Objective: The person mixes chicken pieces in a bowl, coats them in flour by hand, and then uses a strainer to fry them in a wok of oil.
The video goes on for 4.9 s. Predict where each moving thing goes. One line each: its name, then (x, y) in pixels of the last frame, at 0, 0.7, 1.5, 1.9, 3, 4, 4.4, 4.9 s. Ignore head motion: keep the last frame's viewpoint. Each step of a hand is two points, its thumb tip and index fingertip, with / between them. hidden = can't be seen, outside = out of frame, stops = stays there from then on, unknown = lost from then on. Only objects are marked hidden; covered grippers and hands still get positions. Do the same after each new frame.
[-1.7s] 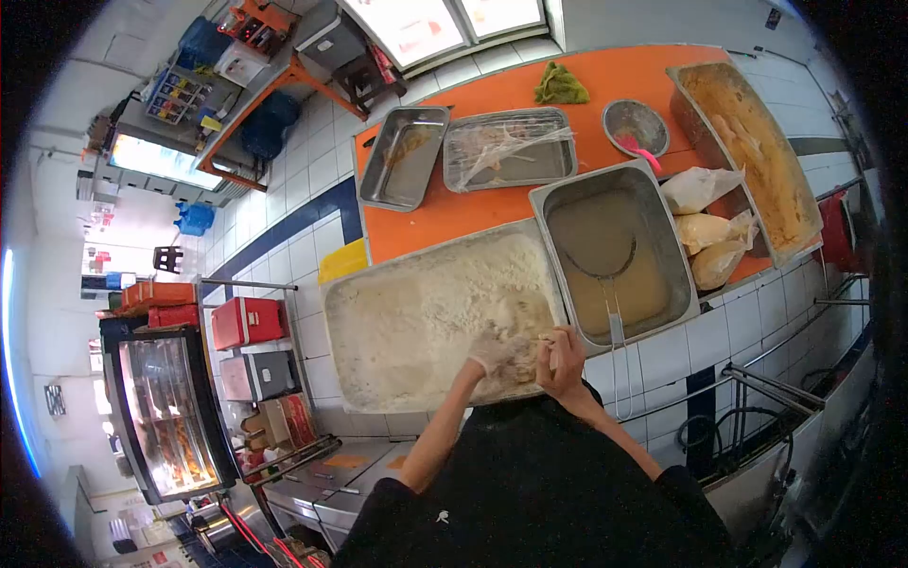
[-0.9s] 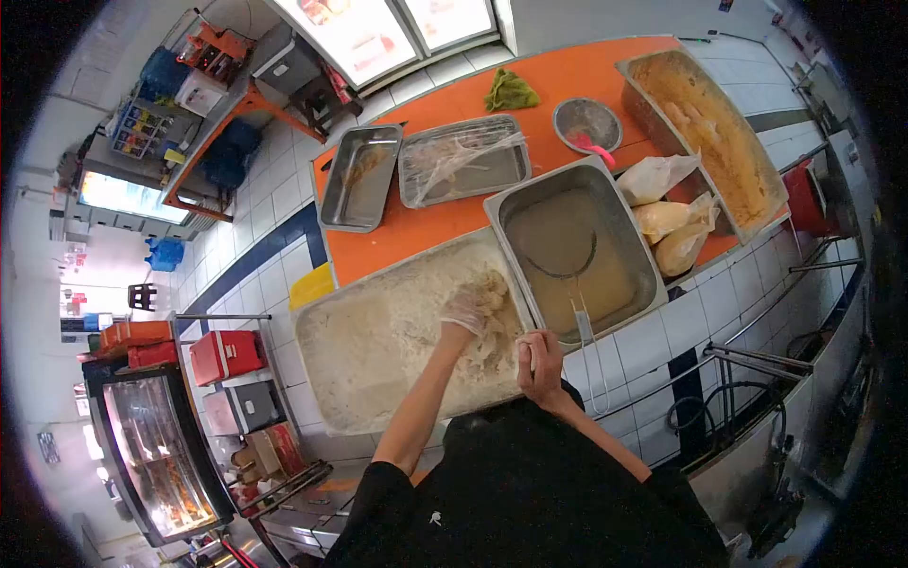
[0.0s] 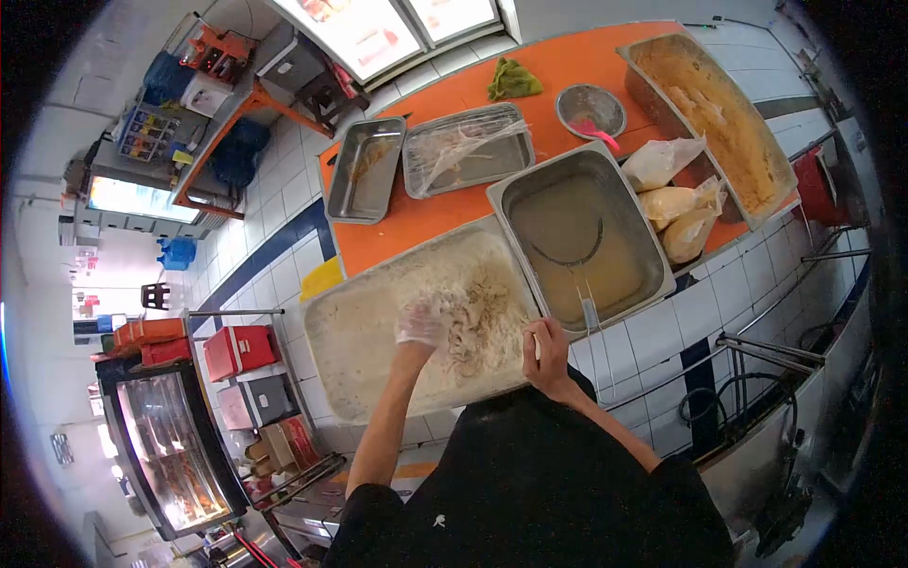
flour-coated chicken pieces: (468, 315) (457, 315) (475, 311) (476, 317) (486, 348) (467, 328) (450, 331) (441, 333)
left hand: (442, 315)/(439, 301) (431, 327)/(438, 311) (489, 327)/(478, 308) (470, 342)/(461, 310) (504, 338)/(490, 331) (453, 341)/(446, 320) (414, 353)/(409, 337) (410, 363)/(405, 346)

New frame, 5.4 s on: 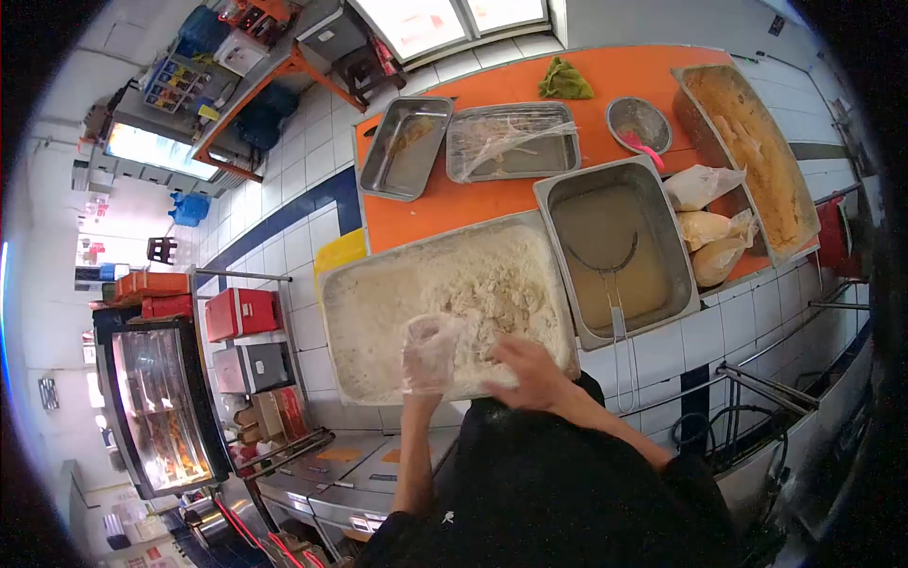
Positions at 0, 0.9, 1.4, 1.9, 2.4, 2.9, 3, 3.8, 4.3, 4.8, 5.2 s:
flour-coated chicken pieces: (480, 312) (505, 345) (511, 356) (494, 320) (505, 324) (512, 320) (517, 319) (497, 305) (484, 311) (470, 317) (462, 327)
left hand: (446, 351)/(438, 328) (509, 322)/(499, 314) (536, 338)/(525, 323) (506, 333)/(507, 305) (493, 314)/(495, 294) (513, 338)/(502, 330) (520, 349)/(512, 337) (479, 335)/(477, 311) (464, 322)/(455, 304) (445, 340)/(433, 318) (429, 355)/(424, 334)
right hand: (490, 377)/(497, 361) (543, 340)/(547, 342) (555, 347)/(555, 347) stops

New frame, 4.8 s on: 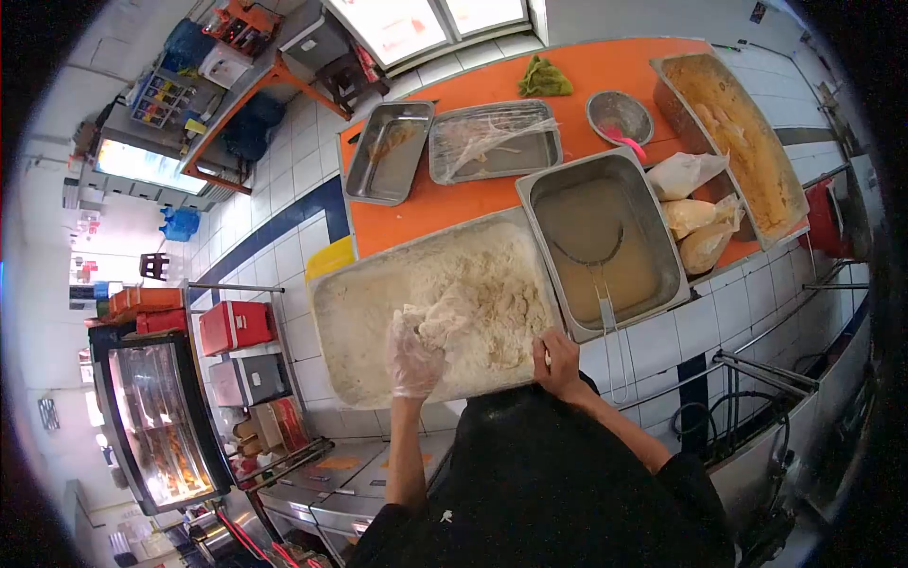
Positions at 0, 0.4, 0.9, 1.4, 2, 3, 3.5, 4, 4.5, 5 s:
flour-coated chicken pieces: (457, 315) (449, 325) (477, 315) (487, 313) (454, 307) (498, 302) (491, 332) (471, 336) (474, 326) (477, 315)
left hand: (434, 339)/(420, 319) (418, 354)/(411, 334) (450, 319)/(447, 302) (481, 319)/(480, 300) (424, 325)/(409, 308) (475, 281)/(462, 277) (527, 307)/(516, 308) (526, 349)/(521, 338) (485, 348)/(486, 329) (456, 332)/(460, 300)
right hand: (538, 341)/(543, 346) (537, 343)/(541, 345) (537, 343)/(541, 347) (540, 340)/(545, 346) (538, 341)/(542, 344) (514, 350)/(524, 343) (536, 344)/(542, 342) stops

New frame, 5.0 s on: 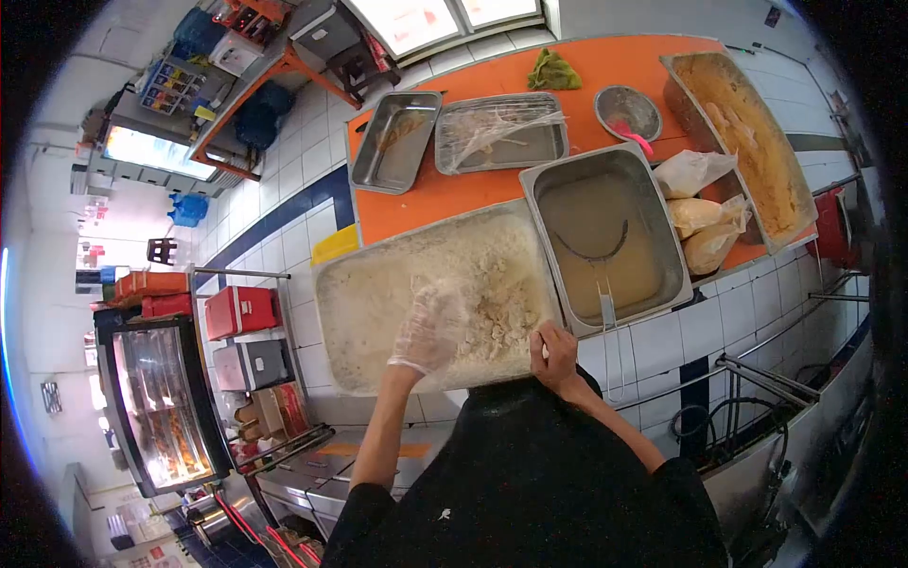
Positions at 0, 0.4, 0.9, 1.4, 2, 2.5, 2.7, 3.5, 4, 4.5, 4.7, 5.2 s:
flour-coated chicken pieces: (475, 305) (465, 299) (471, 300) (451, 302) (466, 304) (459, 306) (469, 296) (469, 306) (470, 303) (468, 304) (471, 308) (457, 299)
left hand: (453, 321)/(458, 290) (454, 298)/(453, 279) (452, 304)/(447, 282) (419, 315)/(415, 294) (440, 321)/(428, 297) (443, 322)/(436, 292) (465, 333)/(461, 311) (472, 282)/(459, 264) (477, 316)/(476, 296) (472, 324)/(464, 297) (498, 282)/(492, 268) (468, 312)/(470, 300)

